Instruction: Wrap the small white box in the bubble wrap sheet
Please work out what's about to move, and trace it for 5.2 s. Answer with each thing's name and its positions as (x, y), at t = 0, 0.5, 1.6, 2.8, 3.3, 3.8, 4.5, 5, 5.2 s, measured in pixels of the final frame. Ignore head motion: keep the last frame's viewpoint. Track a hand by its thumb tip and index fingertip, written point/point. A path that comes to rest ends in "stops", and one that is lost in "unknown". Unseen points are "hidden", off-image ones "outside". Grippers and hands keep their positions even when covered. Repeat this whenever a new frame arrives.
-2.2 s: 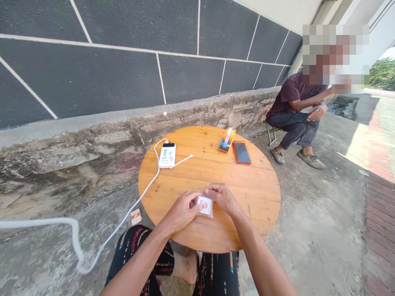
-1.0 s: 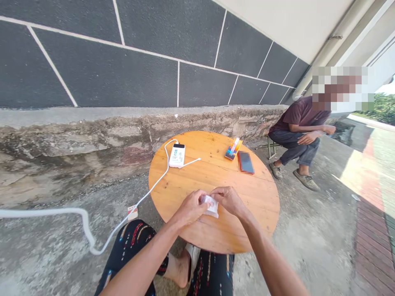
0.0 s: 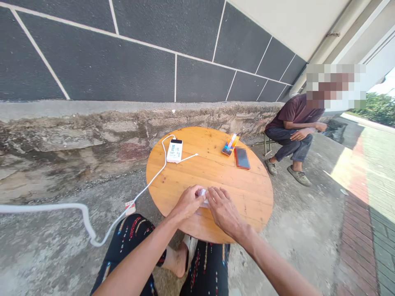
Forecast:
left hand: (206, 196)/(207, 195) (203, 202)/(206, 189) stops
right hand: (212, 205)/(205, 195) (212, 205)/(205, 198) (210, 204)/(214, 186) (210, 207)/(213, 187) (212, 205)/(210, 188) (209, 206)/(211, 184) (208, 210)/(206, 195) (209, 211)/(218, 186) (208, 204)/(213, 185)

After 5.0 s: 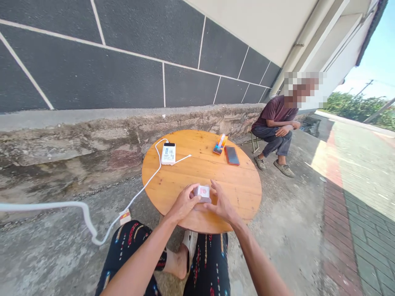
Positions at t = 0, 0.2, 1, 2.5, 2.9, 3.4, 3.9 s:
left hand: (199, 197)/(201, 185) (200, 196)/(202, 185) (202, 192)/(201, 183) (200, 194)/(199, 181) (200, 194)/(197, 183) (192, 198)/(193, 186) (193, 201)/(195, 185)
right hand: (206, 204)/(212, 181) (205, 198)/(208, 181) (206, 202)/(211, 182) (204, 201)/(210, 183) (209, 198)/(214, 182) (222, 190)/(219, 184) (217, 192)/(215, 185)

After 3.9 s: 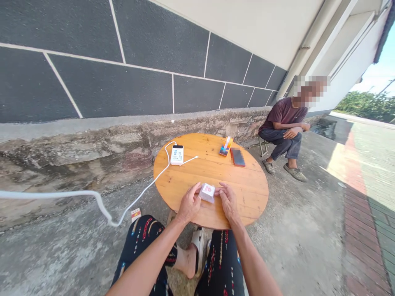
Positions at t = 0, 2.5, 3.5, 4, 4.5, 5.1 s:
right hand: (221, 189)/(220, 183) (210, 199)/(218, 180) (210, 197)/(216, 182) (210, 198)/(214, 182) (210, 199)/(215, 183) (220, 193)/(219, 186)

